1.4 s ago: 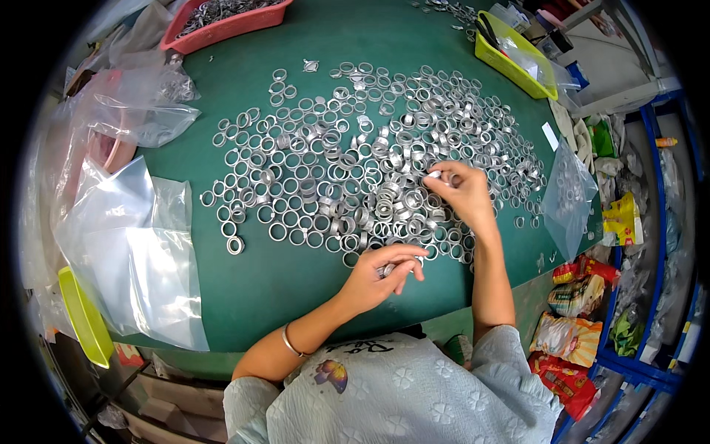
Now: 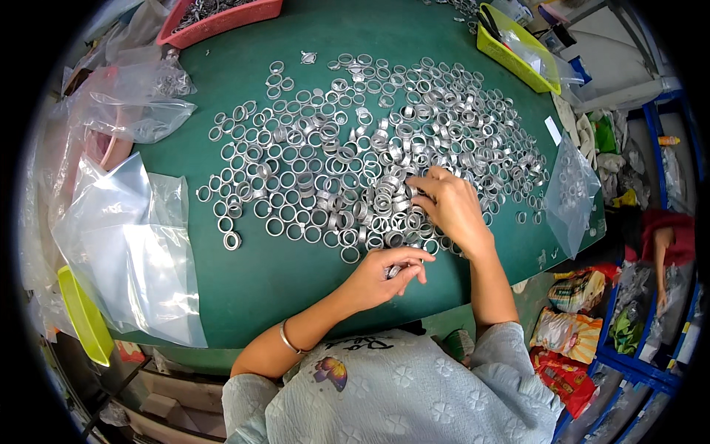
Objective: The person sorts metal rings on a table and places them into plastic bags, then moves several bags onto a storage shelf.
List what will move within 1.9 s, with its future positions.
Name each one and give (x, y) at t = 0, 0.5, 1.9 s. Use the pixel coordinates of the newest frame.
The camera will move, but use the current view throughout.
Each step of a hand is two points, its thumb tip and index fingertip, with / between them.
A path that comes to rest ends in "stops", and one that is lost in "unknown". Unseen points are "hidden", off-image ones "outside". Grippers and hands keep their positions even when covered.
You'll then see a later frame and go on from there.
right hand: (419, 199)/(415, 179) (457, 175)/(444, 165) (417, 182)/(422, 173)

